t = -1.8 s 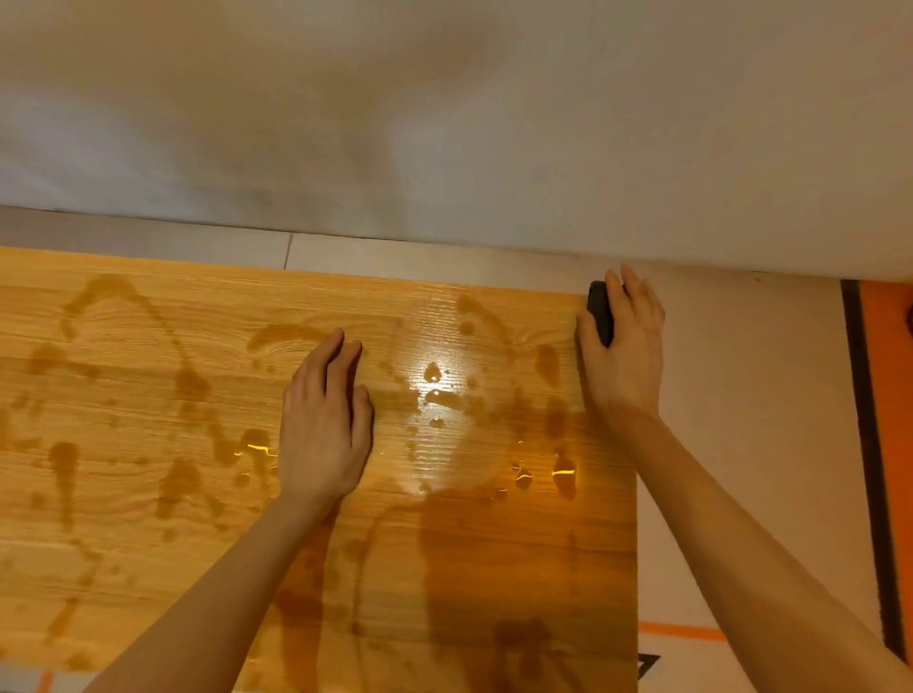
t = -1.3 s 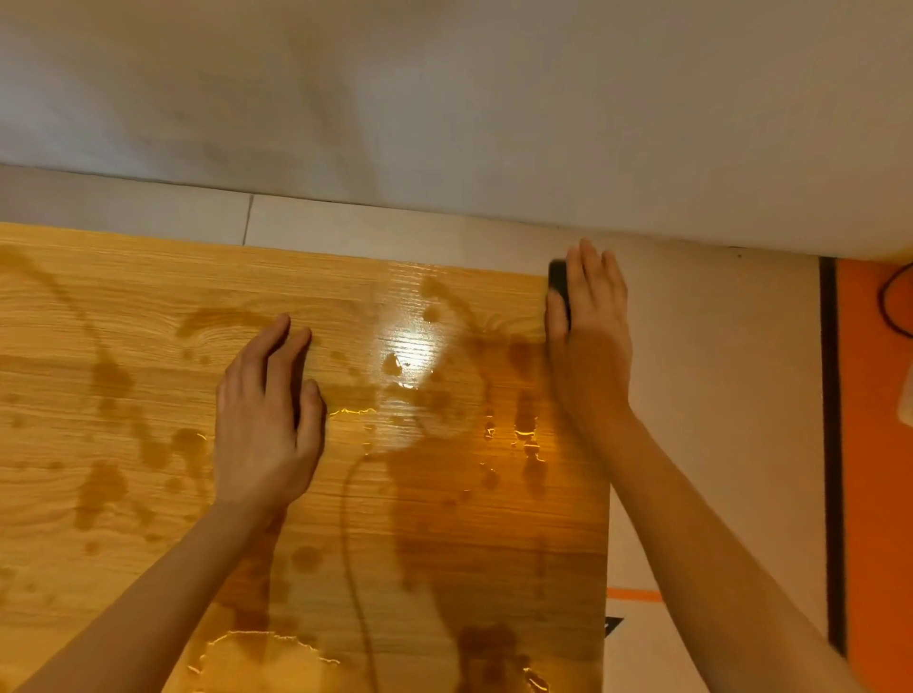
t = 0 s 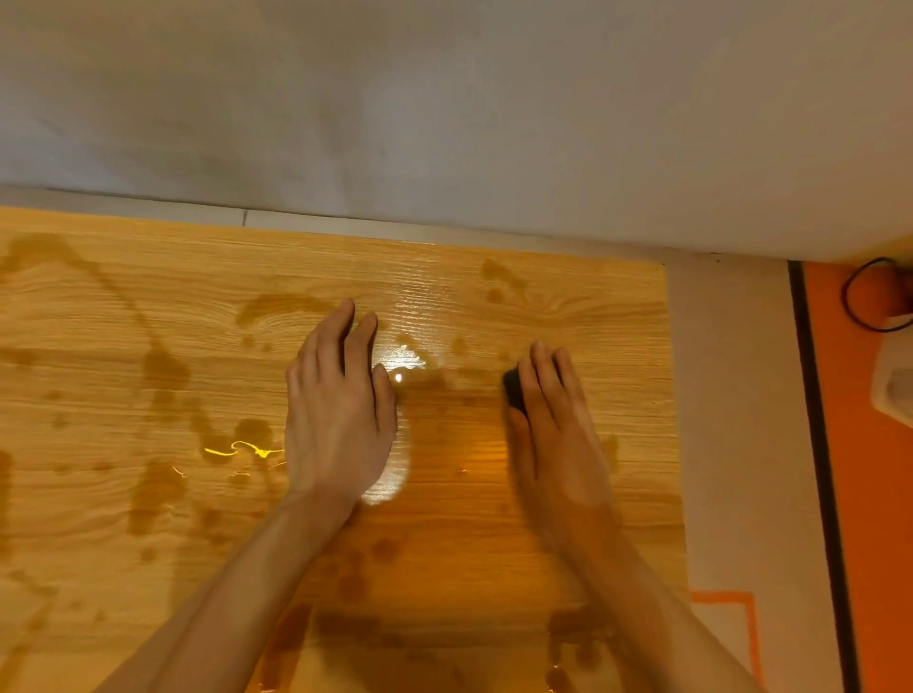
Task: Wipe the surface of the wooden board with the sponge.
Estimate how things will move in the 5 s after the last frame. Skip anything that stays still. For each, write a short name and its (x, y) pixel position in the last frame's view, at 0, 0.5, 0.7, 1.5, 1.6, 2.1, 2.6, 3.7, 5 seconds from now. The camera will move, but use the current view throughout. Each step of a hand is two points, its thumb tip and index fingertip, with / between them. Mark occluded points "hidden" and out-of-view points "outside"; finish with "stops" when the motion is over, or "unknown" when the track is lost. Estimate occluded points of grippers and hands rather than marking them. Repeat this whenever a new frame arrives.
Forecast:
dark gray sponge: (516, 389) (477, 361) (443, 235) (506, 344) (603, 356) (628, 391) (618, 423) (653, 501) (405, 501)
left hand: (373, 365)/(360, 318) (373, 362)/(361, 317) (373, 362)/(362, 317) (367, 360)/(360, 319) (369, 360)/(360, 321) (374, 363)/(364, 321) (374, 366)/(363, 322) (334, 507)/(322, 451) (336, 504)/(323, 452)
right hand: (513, 406)/(530, 352) (473, 378)/(487, 326) (441, 246)/(460, 207) (508, 366)/(519, 318) (600, 372)/(627, 334) (624, 407)/(657, 369) (614, 448)/(646, 409) (652, 523)/(692, 483) (410, 525)/(421, 466)

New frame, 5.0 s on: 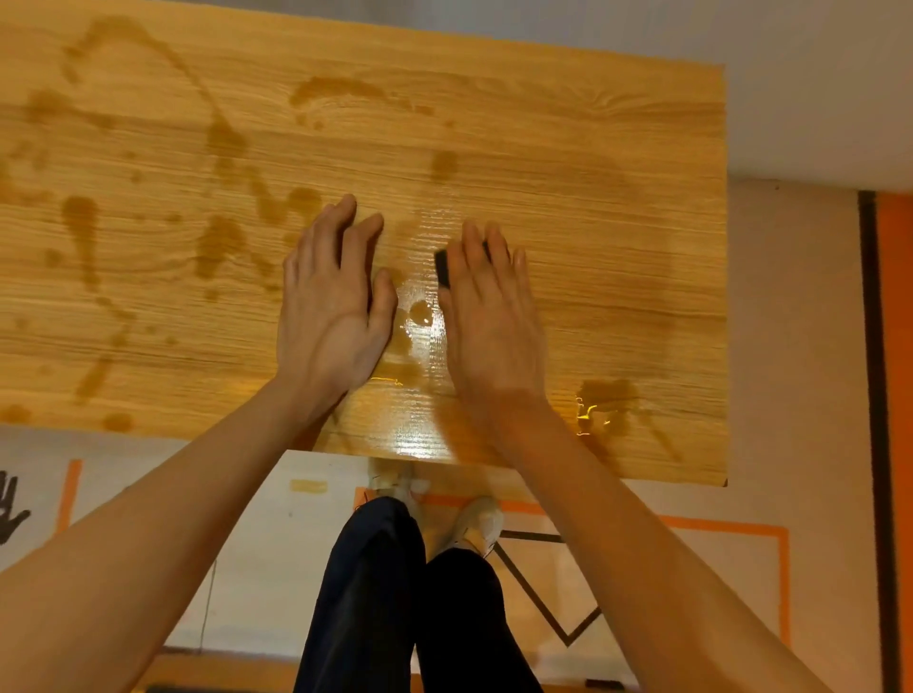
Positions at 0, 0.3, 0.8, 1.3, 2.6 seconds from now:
dark gray sponge: (445, 267) (431, 402) (500, 424) (531, 410) (676, 330)
left hand: (380, 266)/(369, 220) (401, 270)/(370, 221) stops
right hand: (449, 289)/(462, 234) (450, 440)/(445, 366) (514, 466)/(509, 392) (530, 427)/(547, 377) (675, 350)/(701, 305)

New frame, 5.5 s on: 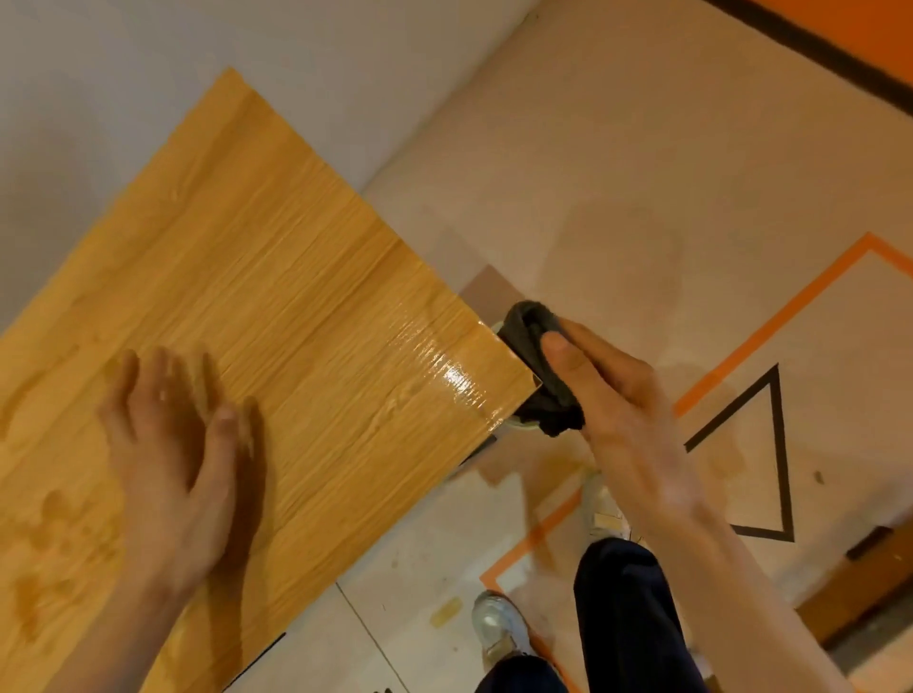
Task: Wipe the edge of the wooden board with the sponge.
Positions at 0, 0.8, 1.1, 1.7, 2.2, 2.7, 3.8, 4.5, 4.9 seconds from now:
dark gray sponge: (536, 360) (496, 301) (354, 187) (350, 180) (299, 130) (254, 95) (108, 217) (23, 316) (102, 112)
left hand: (218, 399)/(162, 344) (315, 313)/(264, 265) (315, 312)/(263, 266) (322, 310)/(270, 268) (309, 309)/(266, 263) (158, 293)/(131, 261) (148, 296)/(133, 270) (87, 432)/(63, 403) (96, 432)/(70, 406)
right hand: (550, 338)/(511, 319) (504, 294)/(470, 274) (362, 180)/(348, 166) (348, 190)/(354, 162) (291, 133)/(303, 107) (255, 100)/(244, 115) (78, 194)/(126, 212) (8, 304)/(48, 308) (81, 122)/(82, 97)

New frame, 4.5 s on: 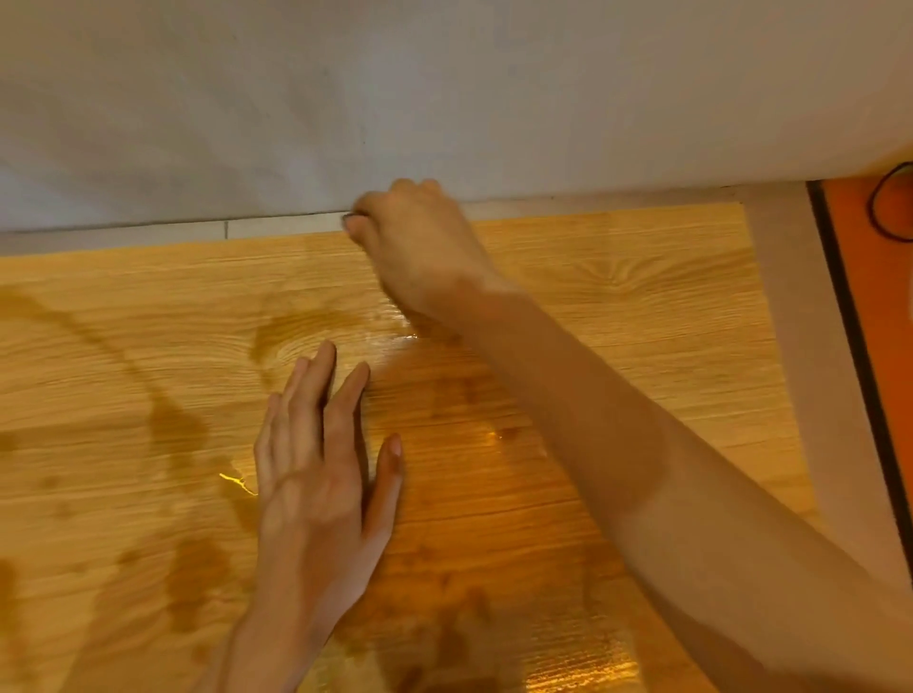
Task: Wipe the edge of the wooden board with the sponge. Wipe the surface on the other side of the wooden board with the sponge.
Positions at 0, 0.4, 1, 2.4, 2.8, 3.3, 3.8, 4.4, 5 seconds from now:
dark gray sponge: (348, 219) (666, 172) (477, 474) (743, 573) (629, 622) outside outside outside outside
left hand: (388, 434)/(358, 367) (389, 433)/(354, 368) (415, 570)/(382, 481) (395, 616)/(358, 539) (376, 627)/(359, 559) outside/(140, 665) outside/(137, 675) outside/(142, 667) outside/(139, 674)
right hand: (360, 207)/(366, 221) (650, 168)/(649, 131) (495, 510)/(475, 445) (744, 598)/(776, 541) (649, 660)/(663, 604) outside outside outside outside

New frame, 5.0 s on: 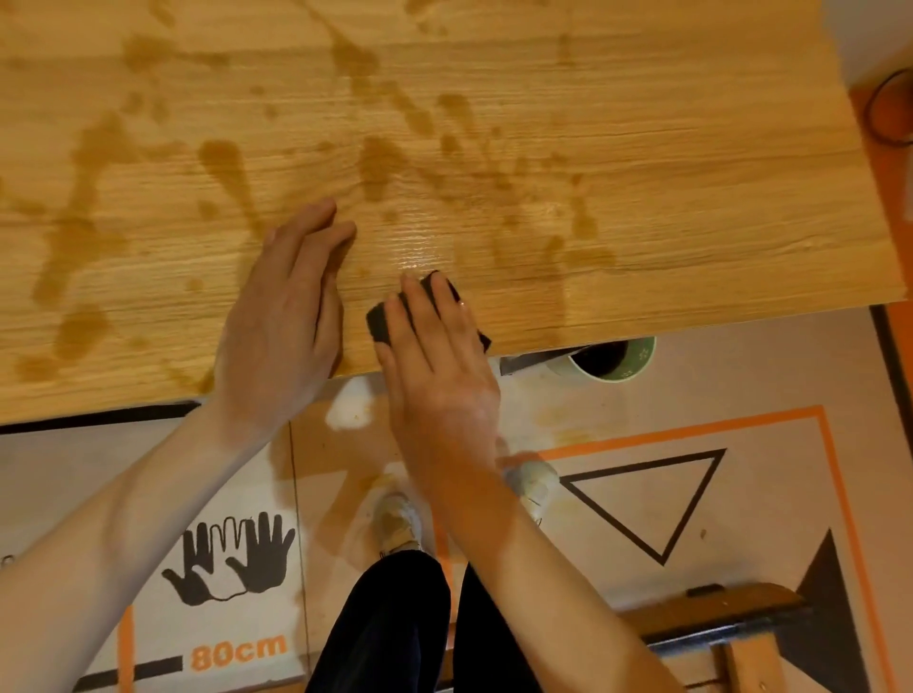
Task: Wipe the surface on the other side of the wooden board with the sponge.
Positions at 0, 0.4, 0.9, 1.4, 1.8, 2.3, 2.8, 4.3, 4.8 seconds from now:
dark gray sponge: (388, 320) (600, 270) (519, 292) (447, 302) (406, 291) (483, 191) (422, 183) (541, 9) (477, 14)
left hand: (330, 272)/(343, 229) (294, 236)/(279, 185) (297, 234)/(283, 187) (298, 239)/(282, 186) (293, 237)/(281, 186) (299, 236)/(286, 188) (305, 241)/(292, 192) (253, 42)/(236, 17) (256, 58)/(237, 19)
right hand: (391, 332)/(401, 293) (601, 276)/(611, 229) (526, 305)/(526, 258) (450, 313)/(448, 261) (411, 304)/(413, 252) (493, 205)/(498, 161) (445, 202)/(433, 155) (551, 9)/outside (488, 14)/outside

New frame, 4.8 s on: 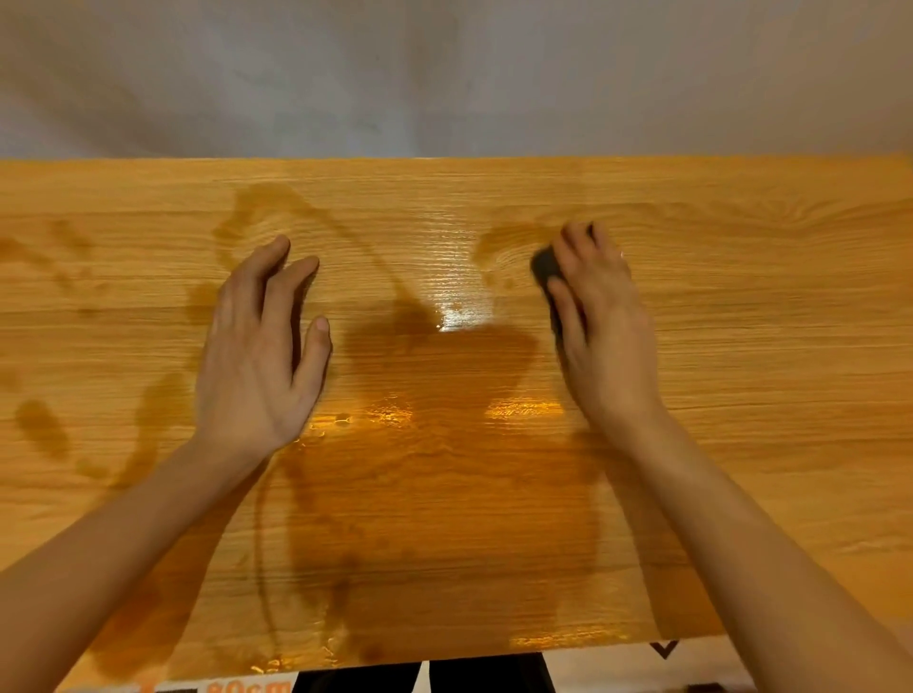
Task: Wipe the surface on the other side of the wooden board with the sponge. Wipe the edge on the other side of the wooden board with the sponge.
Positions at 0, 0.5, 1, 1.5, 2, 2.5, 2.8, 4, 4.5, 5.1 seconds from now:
dark gray sponge: (548, 269) (472, 257) (406, 269) (386, 245) (459, 204) (483, 172) (570, 153) (497, 148) (418, 155) (314, 155)
left hand: (317, 314)/(302, 262) (317, 314)/(301, 261) (320, 313)/(306, 264) (321, 312)/(304, 262) (320, 309)/(303, 255) (319, 307)/(301, 253) (320, 310)/(302, 256) (317, 317)/(293, 249) (122, 318)/(98, 265) (121, 315)/(102, 265)
right hand: (559, 279)/(562, 234) (483, 269)/(488, 225) (410, 280)/(419, 241) (397, 261)/(393, 211) (473, 246)/(478, 171) (483, 203)/(502, 131) (581, 166)/(585, 123) (502, 119)/(510, 160) (415, 115)/(443, 166) (310, 131)/(343, 174)

